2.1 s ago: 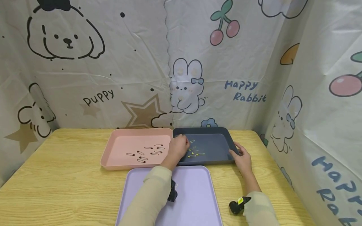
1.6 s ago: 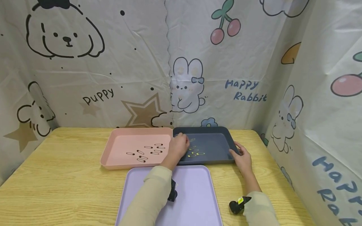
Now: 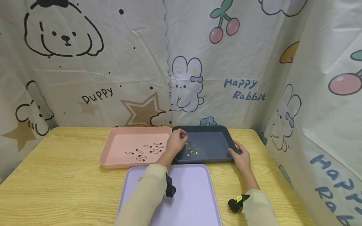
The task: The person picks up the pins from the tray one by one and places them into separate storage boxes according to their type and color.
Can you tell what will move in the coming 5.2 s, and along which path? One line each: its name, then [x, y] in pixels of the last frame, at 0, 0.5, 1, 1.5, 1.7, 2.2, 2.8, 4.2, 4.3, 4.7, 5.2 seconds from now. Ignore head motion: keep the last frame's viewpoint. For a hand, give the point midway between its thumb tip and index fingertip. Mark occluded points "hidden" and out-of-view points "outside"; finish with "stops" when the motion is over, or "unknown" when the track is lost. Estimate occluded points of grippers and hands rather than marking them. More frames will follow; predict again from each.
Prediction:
gold safety pin: hidden [166, 183] [166, 183] [166, 183] [166, 183] [166, 183] [166, 182] [185, 157] [188, 153] [199, 142] [205, 136]
left hand: [186, 135] [184, 135] [177, 142] [170, 156] [168, 163] [164, 176] [165, 176] [179, 157] [183, 153] [194, 143] [198, 139]

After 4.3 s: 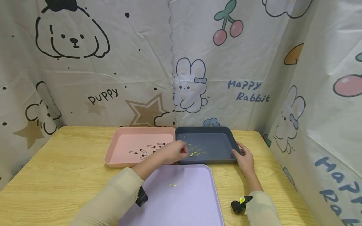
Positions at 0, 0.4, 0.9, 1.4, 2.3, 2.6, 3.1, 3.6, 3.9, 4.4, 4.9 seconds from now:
gold safety pin: [191, 153] [202, 143] [208, 137] [209, 134] [206, 142] [206, 141] [202, 145] stops
left hand: [186, 154] [197, 144] [201, 140] [203, 137] [200, 142] [201, 141] [201, 142] [202, 146] [199, 149] [191, 159] [182, 169]

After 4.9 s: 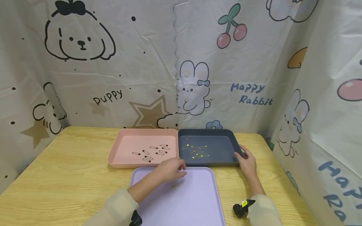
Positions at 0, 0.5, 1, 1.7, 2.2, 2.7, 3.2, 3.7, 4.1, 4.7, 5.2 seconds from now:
gold safety pin: [177, 186] [177, 186] [178, 186] [181, 175] [189, 162] [196, 152] [203, 145] [206, 142] [209, 142] [211, 146] [211, 148]
left hand: [184, 170] [173, 179] [173, 184] [178, 174] [183, 162] [190, 153] [197, 146] [201, 143] [204, 144] [207, 147] [206, 149]

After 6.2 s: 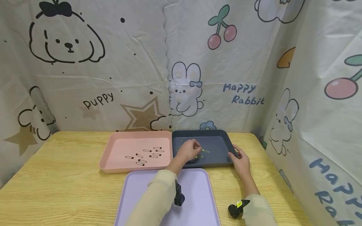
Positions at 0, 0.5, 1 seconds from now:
left hand: [200, 147] [194, 143] [179, 142]

